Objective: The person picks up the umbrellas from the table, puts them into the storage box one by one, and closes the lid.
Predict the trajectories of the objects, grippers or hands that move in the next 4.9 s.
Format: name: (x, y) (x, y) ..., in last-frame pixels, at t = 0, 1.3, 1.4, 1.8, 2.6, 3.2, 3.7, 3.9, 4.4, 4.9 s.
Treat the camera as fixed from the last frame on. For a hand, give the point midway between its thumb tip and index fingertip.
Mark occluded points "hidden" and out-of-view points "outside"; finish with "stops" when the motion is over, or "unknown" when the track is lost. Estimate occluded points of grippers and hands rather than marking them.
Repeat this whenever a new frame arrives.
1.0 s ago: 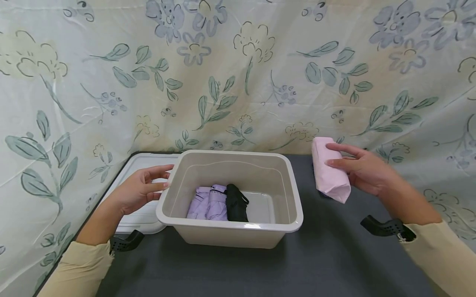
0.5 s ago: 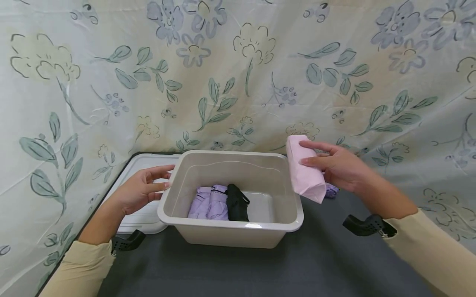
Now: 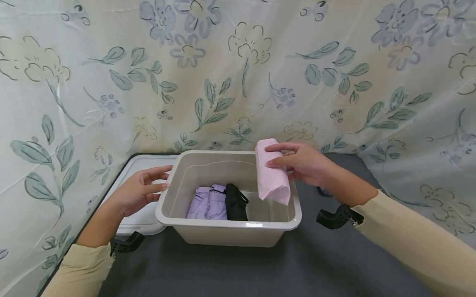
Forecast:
pink folded umbrella: (272, 172) (243, 196) (243, 197) (240, 202) (244, 205) (253, 207) stops
right hand: (268, 157) (236, 185) (235, 187) (232, 191) (238, 195) (249, 183) (269, 165) (278, 161) (312, 151) (331, 155)

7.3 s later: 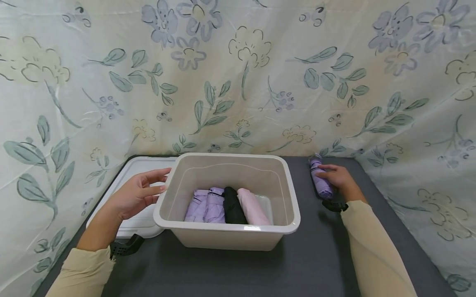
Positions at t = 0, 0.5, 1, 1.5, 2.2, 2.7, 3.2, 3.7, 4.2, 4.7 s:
purple folded umbrella: (321, 179) (321, 180) (322, 179) (322, 179) (324, 181) (323, 192) (321, 197) (319, 191) hidden (310, 216)
right hand: (320, 171) (319, 171) (318, 171) (318, 172) (320, 173) (319, 174) (317, 171) (313, 166) (305, 164) (291, 160)

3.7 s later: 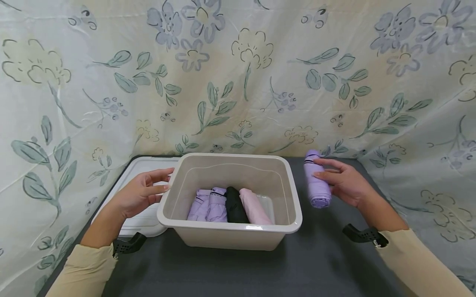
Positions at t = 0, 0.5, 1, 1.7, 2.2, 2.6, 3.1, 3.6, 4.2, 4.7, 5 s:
purple folded umbrella: (317, 180) (308, 179) (296, 175) (271, 180) (264, 184) (260, 191) (256, 198) (257, 202) (256, 205) (260, 208) (262, 207)
right hand: (315, 166) (307, 163) (292, 159) (265, 166) (256, 172) (252, 180) (249, 185) (248, 190) (250, 197) (253, 201) (259, 197)

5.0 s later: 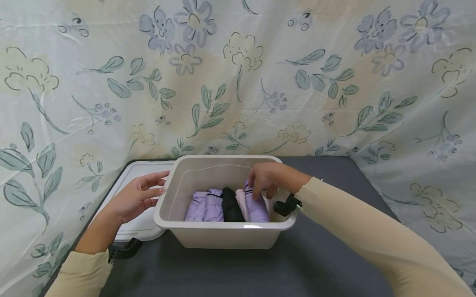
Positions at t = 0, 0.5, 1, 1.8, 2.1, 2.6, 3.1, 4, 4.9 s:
white box lid with gray handle: (138, 199) (138, 199) (138, 199) (138, 199) (138, 195) (137, 194) (137, 195) (136, 190) (131, 179)
left hand: (169, 182) (162, 185) (152, 192) (148, 188) (147, 188) (145, 187) (147, 188) (142, 184) (134, 170)
right hand: (253, 194) (255, 184) (267, 174) (283, 199) (280, 219) (277, 229) (278, 230) stops

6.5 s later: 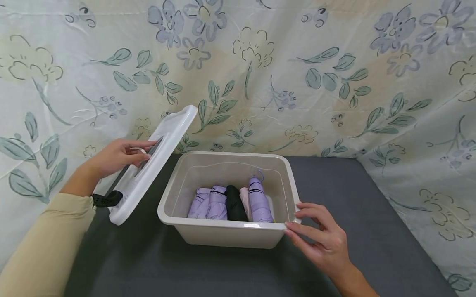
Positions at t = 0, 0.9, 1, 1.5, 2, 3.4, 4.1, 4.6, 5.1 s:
white box lid with gray handle: (150, 162) (187, 166) (192, 166) (209, 167) (222, 172) (231, 182) stops
left hand: (154, 151) (193, 155) (198, 156) (216, 159) (230, 166) (243, 181) (241, 183) (239, 181) (216, 163)

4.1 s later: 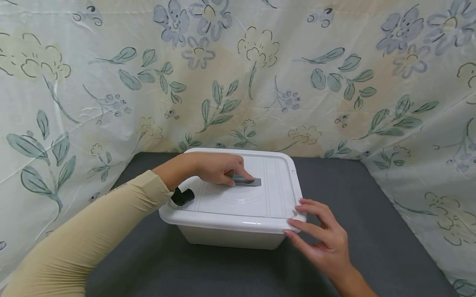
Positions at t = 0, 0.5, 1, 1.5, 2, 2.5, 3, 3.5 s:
left hand: (246, 184) (243, 183) (220, 164) (194, 156) (192, 161) (191, 164) unknown

